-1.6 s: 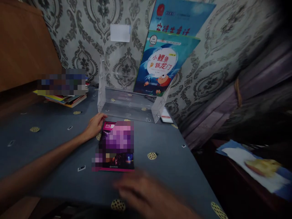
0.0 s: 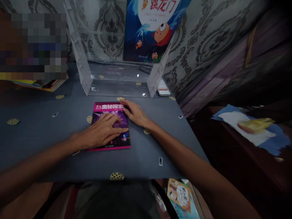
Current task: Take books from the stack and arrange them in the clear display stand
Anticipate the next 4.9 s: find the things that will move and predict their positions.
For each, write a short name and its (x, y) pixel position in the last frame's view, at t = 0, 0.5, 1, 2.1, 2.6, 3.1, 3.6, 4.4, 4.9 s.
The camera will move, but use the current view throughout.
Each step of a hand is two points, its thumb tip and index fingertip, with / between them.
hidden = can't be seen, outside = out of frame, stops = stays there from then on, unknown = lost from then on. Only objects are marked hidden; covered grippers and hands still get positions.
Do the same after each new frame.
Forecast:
pink and purple book with black back cover: (110, 125) (111, 126) (109, 126) (109, 124) (111, 126) (110, 120) (103, 92) (104, 132) (104, 131)
left hand: (120, 133)/(129, 131) (112, 136)/(122, 135) (100, 117)/(105, 112) (96, 108)/(95, 99) (100, 111)/(98, 108) (96, 108)/(97, 105) (79, 92)/(85, 88) (90, 138)/(98, 136) (89, 138)/(97, 134)
right hand: (123, 109)/(118, 102) (121, 112)/(117, 104) (87, 182)/(84, 150) (118, 133)/(115, 122) (120, 131)/(116, 121) (125, 121)/(127, 110) (122, 103)/(122, 100) (96, 120)/(86, 115) (118, 117)/(115, 108)

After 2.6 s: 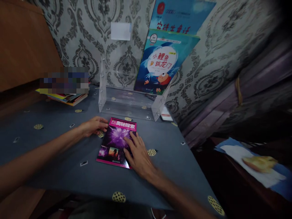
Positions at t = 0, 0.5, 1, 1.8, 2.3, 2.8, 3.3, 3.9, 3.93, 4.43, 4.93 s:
pink and purple book with black back cover: (118, 142) (119, 136) (119, 113) (111, 147) (110, 146) (109, 149) (110, 146) (123, 125) (123, 120) (121, 130) (128, 135)
left hand: (111, 127)/(109, 124) (110, 124)/(110, 122) (104, 111)/(107, 108) (99, 150)/(105, 149) (97, 151)/(104, 148) (98, 152)/(104, 148) (96, 151)/(104, 148) (107, 124)/(111, 121) (108, 118)/(112, 115) (116, 114)/(115, 114) (129, 129)/(129, 123)
right hand: (125, 149)/(123, 138) (131, 139)/(134, 130) (133, 123)/(132, 121) (106, 135)/(98, 128) (125, 135)/(122, 126) (124, 183)/(115, 161) (93, 192)/(84, 175) (133, 145)/(130, 131) (133, 138)/(131, 129) (134, 129)/(131, 131) (135, 128)/(131, 118)

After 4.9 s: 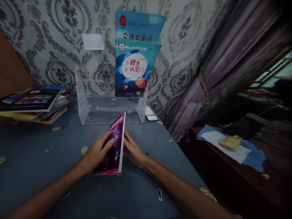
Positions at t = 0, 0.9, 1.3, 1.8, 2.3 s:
pink and purple book with black back cover: (114, 146) (109, 153) (121, 152) (117, 146) (118, 154)
left hand: (114, 139)/(115, 132) (112, 135)/(118, 145) (115, 142)/(119, 141) (108, 133)/(110, 133) (110, 136)/(115, 136)
right hand: (120, 137)/(116, 126) (126, 134)/(116, 129) (132, 128)/(115, 136) (131, 126)/(126, 130) (130, 125)/(119, 135)

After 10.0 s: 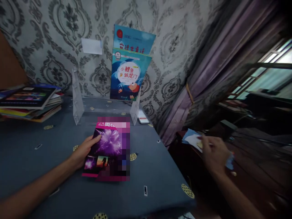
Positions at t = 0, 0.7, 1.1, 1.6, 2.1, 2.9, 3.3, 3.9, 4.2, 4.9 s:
pink and purple book with black back cover: (109, 149) (107, 144) (105, 154) (108, 156) (117, 151) (111, 143) (109, 141) (105, 135) (112, 128) (106, 142)
left hand: (105, 136)/(105, 136) (100, 131)/(103, 134) (100, 131)/(104, 130) (105, 135)/(101, 130) (119, 145)/(124, 136) (111, 131)/(116, 137) (113, 134)/(111, 146) (115, 147)/(118, 133) (96, 139)/(107, 129) (104, 138)/(105, 133)
right hand: (198, 134)/(197, 140) (159, 163)/(161, 149) (149, 152)/(152, 160) unknown

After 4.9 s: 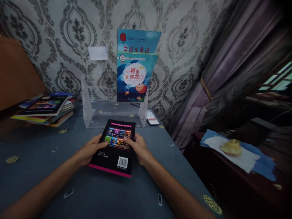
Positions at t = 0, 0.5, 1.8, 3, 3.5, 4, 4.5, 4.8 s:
pink and purple book with black back cover: (115, 146) (115, 155) (114, 154) (116, 152) (126, 154) (124, 139) (118, 133) (119, 133)
left hand: (112, 143)/(114, 137) (112, 144)/(119, 134) (96, 136)/(106, 130) (95, 150)/(100, 140) (131, 148)/(134, 149) (114, 126)/(116, 126) (104, 128)/(107, 123) (105, 129)/(106, 123)
right hand: (123, 137)/(123, 133) (123, 144)/(124, 136) (122, 144)/(126, 132) (125, 137)/(130, 127) (132, 132)/(132, 130) unknown

